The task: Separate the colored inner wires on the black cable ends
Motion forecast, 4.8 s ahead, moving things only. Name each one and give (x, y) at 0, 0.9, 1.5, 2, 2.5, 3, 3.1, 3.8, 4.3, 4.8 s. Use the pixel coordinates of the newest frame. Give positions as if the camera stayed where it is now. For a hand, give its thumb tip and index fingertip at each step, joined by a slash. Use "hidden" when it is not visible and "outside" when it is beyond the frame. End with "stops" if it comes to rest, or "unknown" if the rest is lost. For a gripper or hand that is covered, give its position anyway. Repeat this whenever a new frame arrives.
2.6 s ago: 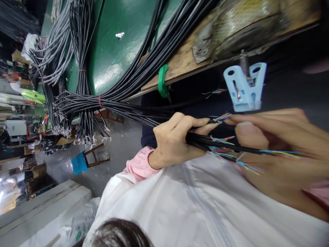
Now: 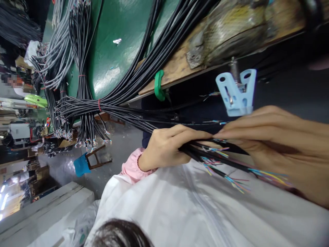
bundle of black cables with colored wire ends: (188, 148) (202, 147) (201, 142) (191, 149) (195, 150) (189, 154) (188, 153) (183, 151) (180, 149) (184, 148)
left hand: (198, 147)/(209, 133) (247, 127)/(218, 135) (225, 128)/(214, 128) (198, 143)/(198, 138) (194, 142)/(208, 138) (204, 148)/(203, 136) (205, 147)/(202, 136) (209, 139)/(202, 136) (226, 138)/(205, 137) (236, 146)/(208, 140)

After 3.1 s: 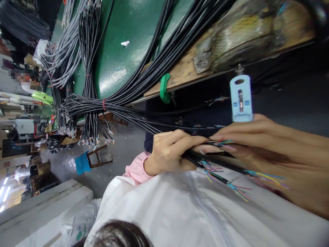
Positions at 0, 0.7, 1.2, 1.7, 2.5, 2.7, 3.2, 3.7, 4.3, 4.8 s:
bundle of black cables with colored wire ends: (190, 155) (185, 153) (182, 150) (187, 150) (195, 142) (196, 142) (194, 145) (194, 149) (198, 152) (197, 163)
left hand: (208, 150)/(206, 139) (212, 142)/(205, 139) (228, 142)/(209, 140) (238, 149)/(211, 143) (263, 140)/(213, 132) (261, 138)/(221, 131) (256, 150)/(219, 135) (217, 140)/(217, 139) (225, 142)/(230, 135) (222, 160)/(229, 156)
right hand: (216, 141)/(215, 151) (213, 135)/(210, 140) (233, 136)/(229, 141) (223, 135)/(218, 141) (268, 65)/(219, 106) (270, 63)/(220, 105) (282, 73)/(220, 115) unknown

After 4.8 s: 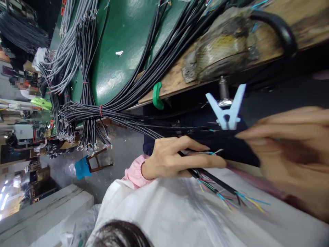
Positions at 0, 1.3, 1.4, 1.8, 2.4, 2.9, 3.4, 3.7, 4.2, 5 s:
bundle of black cables with colored wire ends: (191, 169) (194, 152) (195, 158) (182, 162) (195, 163) (184, 160) (186, 161) (184, 166) (179, 160) (181, 158)
left hand: (213, 166)/(221, 161) (222, 140)/(214, 137) (211, 154)/(217, 146) (192, 157)/(206, 150) (196, 152)/(217, 142) (214, 152)/(208, 142) (220, 155)/(211, 145) (216, 166)/(216, 147) (207, 152)/(203, 146) (205, 149)/(200, 146)
right hand: (233, 135)/(225, 145) (245, 87)/(192, 114) (223, 101)/(191, 117) (188, 129)/(191, 130) (214, 141)/(222, 149) (213, 141)/(212, 147) (232, 150)/(223, 147) (227, 144)/(225, 152) (225, 146)/(217, 154) (212, 137)/(212, 148)

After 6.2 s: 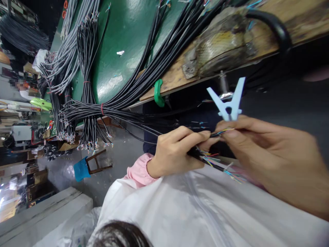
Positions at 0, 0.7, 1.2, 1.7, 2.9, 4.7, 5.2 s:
bundle of black cables with colored wire ends: (192, 151) (185, 146) (188, 146) (189, 153) (183, 152) (187, 150) (182, 148)
left hand: (203, 142)/(206, 135) (208, 137)/(205, 126) (201, 137)/(206, 126) (210, 144)/(221, 135) (237, 148)/(213, 143) (228, 160)/(203, 138) (184, 141)/(194, 135)
right hand: (218, 129)/(215, 132) (212, 130)/(208, 131) (211, 130)/(208, 132) (219, 135)/(212, 139) (234, 102)/(214, 114) (213, 140)/(203, 138) (190, 131)/(185, 130)

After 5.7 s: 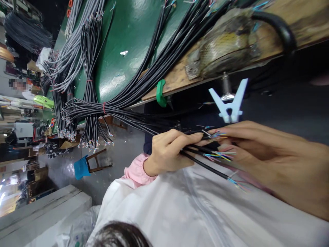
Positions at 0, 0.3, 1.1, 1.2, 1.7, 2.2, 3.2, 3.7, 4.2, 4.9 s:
bundle of black cables with colored wire ends: (185, 149) (187, 147) (190, 146) (188, 146) (186, 146) (188, 146) (188, 142) (182, 151) (180, 148) (189, 144)
left hand: (198, 142)/(200, 137) (198, 139)/(201, 134) (206, 132)/(203, 137) (204, 131)/(202, 135) (199, 132)/(200, 131) (195, 132)/(198, 129) (204, 129)/(203, 132) (193, 142)/(207, 143) (202, 145)/(205, 138) (249, 135)/(209, 134)
right hand: (208, 142)/(205, 138) (210, 132)/(214, 143) (215, 129)/(214, 135) (214, 130)/(213, 134) (201, 127)/(205, 130) unknown

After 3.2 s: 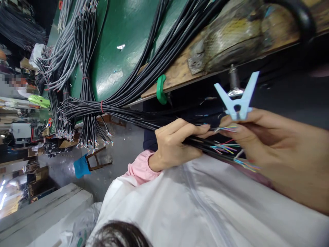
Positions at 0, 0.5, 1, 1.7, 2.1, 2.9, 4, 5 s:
bundle of black cables with colored wire ends: (190, 141) (184, 151) (182, 147) (193, 144) (197, 142) (190, 148) (196, 150) (180, 158)
left hand: (207, 127)/(206, 130) (195, 141)/(209, 141) (205, 144)/(208, 136) (261, 135)/(214, 133) (252, 131)/(219, 128) (217, 143)/(215, 136) (210, 141)/(216, 134) (196, 150)/(199, 155)
right hand: (222, 130)/(218, 129) (204, 134)/(203, 139) (212, 132)/(208, 144) (252, 72)/(212, 101) (294, 62)/(229, 112) (232, 136)/(238, 144) (229, 138)/(227, 144) (223, 133)/(216, 139)

